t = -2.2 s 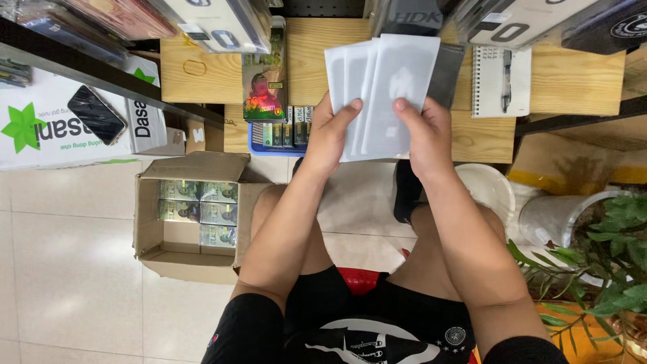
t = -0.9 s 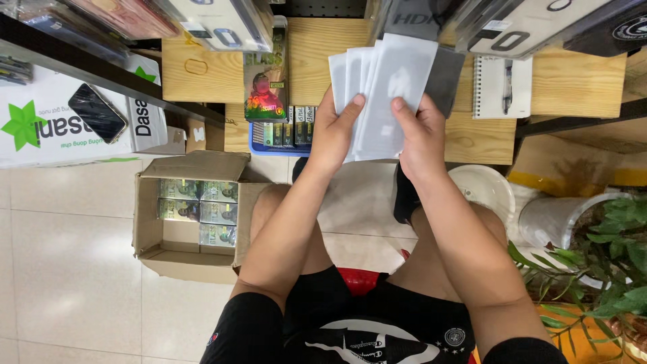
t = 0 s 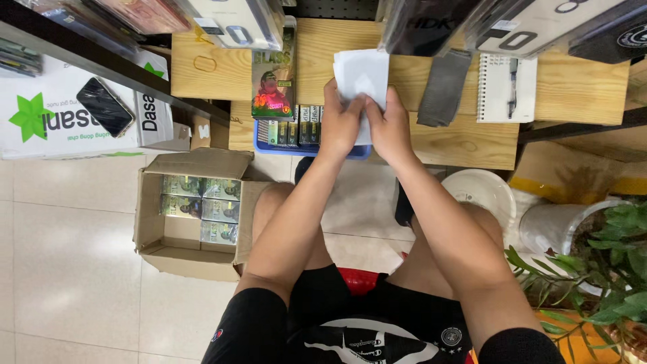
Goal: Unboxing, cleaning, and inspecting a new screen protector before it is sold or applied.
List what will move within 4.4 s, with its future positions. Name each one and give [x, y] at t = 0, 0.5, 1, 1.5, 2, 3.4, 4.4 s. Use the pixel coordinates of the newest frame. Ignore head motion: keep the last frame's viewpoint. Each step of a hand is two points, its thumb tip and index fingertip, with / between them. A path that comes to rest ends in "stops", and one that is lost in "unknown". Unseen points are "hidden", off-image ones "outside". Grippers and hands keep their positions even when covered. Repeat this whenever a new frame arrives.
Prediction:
stack of white sleeved screen protectors: [361, 83] [347, 74] [335, 66] [323, 81] [310, 83] [332, 68] [332, 68]
single white paper sleeve: hidden hidden hidden hidden [346, 83] [367, 88] [354, 114]
left hand: [363, 93]/[345, 77] [365, 89]/[326, 56] [354, 82]/[307, 66] [325, 102]/[300, 116] [305, 100]/[303, 113] [279, 105]/[275, 122] [333, 87]/[372, 88]
right hand: [366, 98]/[371, 99] [350, 88]/[361, 76] [344, 90]/[343, 91] [336, 96]/[341, 93] [360, 91]/[362, 91] [380, 104]/[386, 93] [371, 132]/[373, 124]

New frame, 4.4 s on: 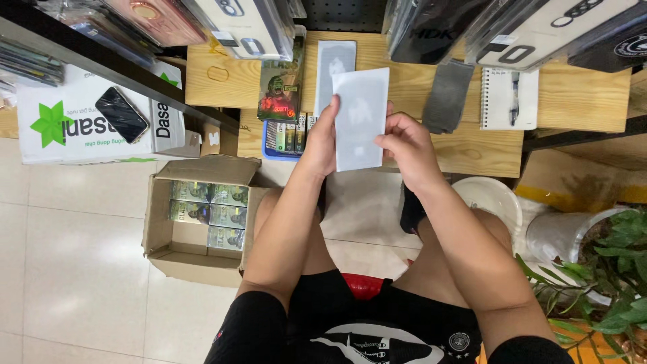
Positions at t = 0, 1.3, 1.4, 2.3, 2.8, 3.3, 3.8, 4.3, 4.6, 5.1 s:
single white paper sleeve: [360, 119] [379, 135] [391, 152] [400, 188] [396, 198] [384, 188] [378, 181] [362, 180] [348, 172] [362, 179]
black screen protector with gorilla print: hidden [387, 83] [407, 104] [486, 124] [413, 153] [397, 157] [390, 147] [375, 131] [354, 115] [378, 134]
left hand: [340, 93]/[378, 94] [355, 99]/[408, 119] [372, 113]/[421, 139] [406, 172]/[431, 184] [395, 130]/[439, 159] [371, 121]/[426, 166] [360, 120]/[416, 136] [343, 105]/[398, 116] [321, 92]/[383, 107] [349, 103]/[394, 114]
right hand: [376, 137]/[378, 130] [410, 138]/[406, 122] [438, 124]/[421, 94] [560, 95]/[533, 66] [461, 112]/[435, 93] [444, 120]/[412, 99] [415, 159]/[417, 104] [380, 175]/[368, 128] [355, 200]/[340, 160] [384, 176]/[370, 126]

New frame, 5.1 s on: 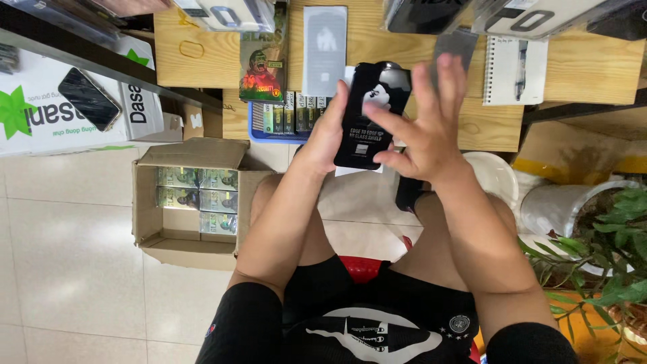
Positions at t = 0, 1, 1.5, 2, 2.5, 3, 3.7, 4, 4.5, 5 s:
single white paper sleeve: [356, 166] [363, 171] [363, 171] [370, 173] [385, 162] [365, 136] [355, 130] [360, 134] [356, 138] [349, 139]
black screen protector with gorilla print: [372, 115] [377, 119] [386, 122] [379, 121] [377, 115] [348, 85] [337, 81] [341, 85] [341, 87] [336, 86]
left hand: [339, 81]/[390, 92] [356, 88]/[394, 98] [369, 97]/[394, 87] [352, 92]/[403, 106] [350, 82]/[399, 84] [316, 58]/[379, 58] [300, 56]/[323, 27] [303, 57]/[324, 29] [304, 57]/[326, 30] [294, 59]/[324, 29]
right hand: [380, 163]/[364, 107] [377, 160]/[361, 101] [375, 146]/[374, 84] [413, 126]/[422, 60] [425, 134]/[412, 71] [410, 147]/[372, 105] [379, 170]/[358, 129] [359, 179]/[342, 139] [370, 172]/[350, 136] [377, 171]/[363, 131]

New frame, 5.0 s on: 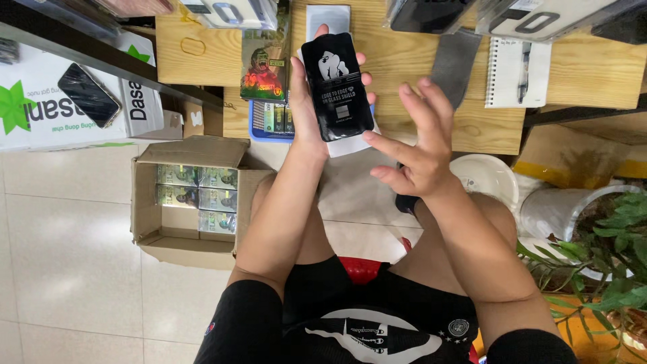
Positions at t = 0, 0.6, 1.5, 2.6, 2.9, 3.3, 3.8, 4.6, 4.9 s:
single white paper sleeve: [350, 140] [355, 126] [395, 125] [350, 96] [358, 98] stops
black screen protector with gorilla print: [338, 87] [363, 97] [407, 130] [453, 77] [440, 88] [430, 92] [421, 88] stops
left hand: [296, 59]/[327, 29] [341, 64]/[353, 34] [410, 121]/[409, 72] [331, 76]/[331, 39] [340, 76]/[351, 69] [340, 68]/[354, 74] [341, 68]/[355, 75] [341, 69]/[355, 80] [345, 68]/[358, 80]
right hand: [378, 173]/[364, 133] [376, 177]/[352, 136] [428, 117]/[405, 72] [487, 86]/[448, 55] [472, 95]/[435, 65] [467, 102]/[423, 73] [458, 96]/[414, 67] stops

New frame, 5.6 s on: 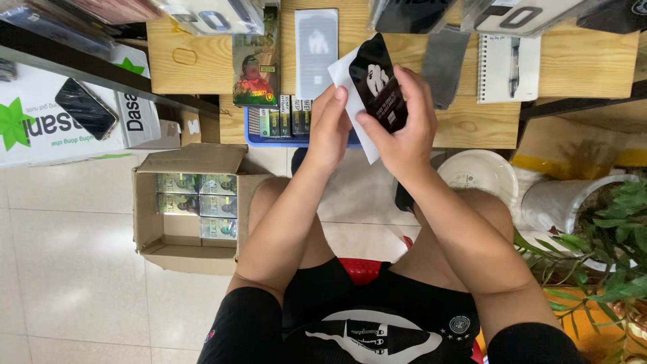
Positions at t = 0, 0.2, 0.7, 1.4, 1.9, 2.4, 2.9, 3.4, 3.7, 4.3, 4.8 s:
single white paper sleeve: [354, 101] [351, 97] [359, 93] [349, 100] [346, 99] [362, 106] [381, 114] [382, 117] [372, 105] [341, 92] [370, 103]
black screen protector with gorilla print: [379, 84] [382, 87] [361, 94] [352, 99] [349, 100] [365, 110] [381, 116] [379, 140] [370, 116] [343, 98] [372, 114]
gray cleaning cloth: [445, 66] [445, 66] [445, 66] [445, 66] [429, 87] [337, 139] hidden [394, 95] [378, 119] [351, 188] [421, 113]
left hand: [344, 88]/[364, 87] [356, 98]/[373, 80] [334, 77]/[388, 63] [320, 74]/[376, 65] [311, 78]/[374, 63] [325, 72]/[392, 93] [355, 78]/[412, 102] [367, 105]/[395, 102] [343, 87]/[397, 98] [311, 74]/[364, 61] [351, 91]/[395, 87]
right hand: [361, 112]/[397, 70] [358, 115]/[403, 74] [353, 127]/[390, 84] [458, 75]/[462, 69] [437, 89]/[456, 73] [405, 92]/[405, 94] [445, 98]/[503, 65] [384, 114]/[385, 99] [367, 135]/[356, 123] [364, 174]/[356, 167] [407, 105]/[434, 87]

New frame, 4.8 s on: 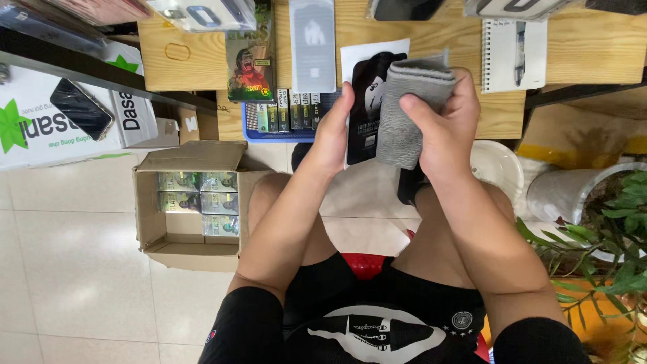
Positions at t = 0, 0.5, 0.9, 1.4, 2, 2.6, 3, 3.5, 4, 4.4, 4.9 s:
single white paper sleeve: [368, 96] [372, 102] [353, 94] [374, 106] [338, 86] [368, 99] [369, 108] [361, 94] [331, 84] [357, 92] [362, 91]
black screen protector with gorilla print: [370, 107] [372, 116] [354, 102] [380, 120] [346, 96] [372, 111] [374, 124] [369, 111] [337, 91] [363, 104] [364, 134]
gray cleaning cloth: [411, 109] [393, 97] [352, 146] [426, 74] [368, 116] [415, 79] [398, 87] [359, 124] [333, 166] [432, 84] [385, 79]
left hand: [347, 83]/[394, 79] [352, 91]/[389, 86] [316, 74]/[377, 72] [357, 95]/[393, 90] [314, 76]/[366, 63] [352, 85]/[390, 79] [370, 96]/[395, 95] [346, 88]/[384, 92] [303, 69]/[357, 51] [339, 73]/[384, 68] [353, 88]/[375, 86]
right hand: [406, 96]/[434, 78] [387, 89]/[414, 91] [350, 140]/[365, 138] [428, 65]/[446, 67] [365, 116]/[384, 111] [416, 76]/[431, 75] [395, 84]/[415, 78] [362, 116]/[366, 120] [342, 158]/[340, 154] [439, 68]/[448, 73] [377, 98]/[367, 94]

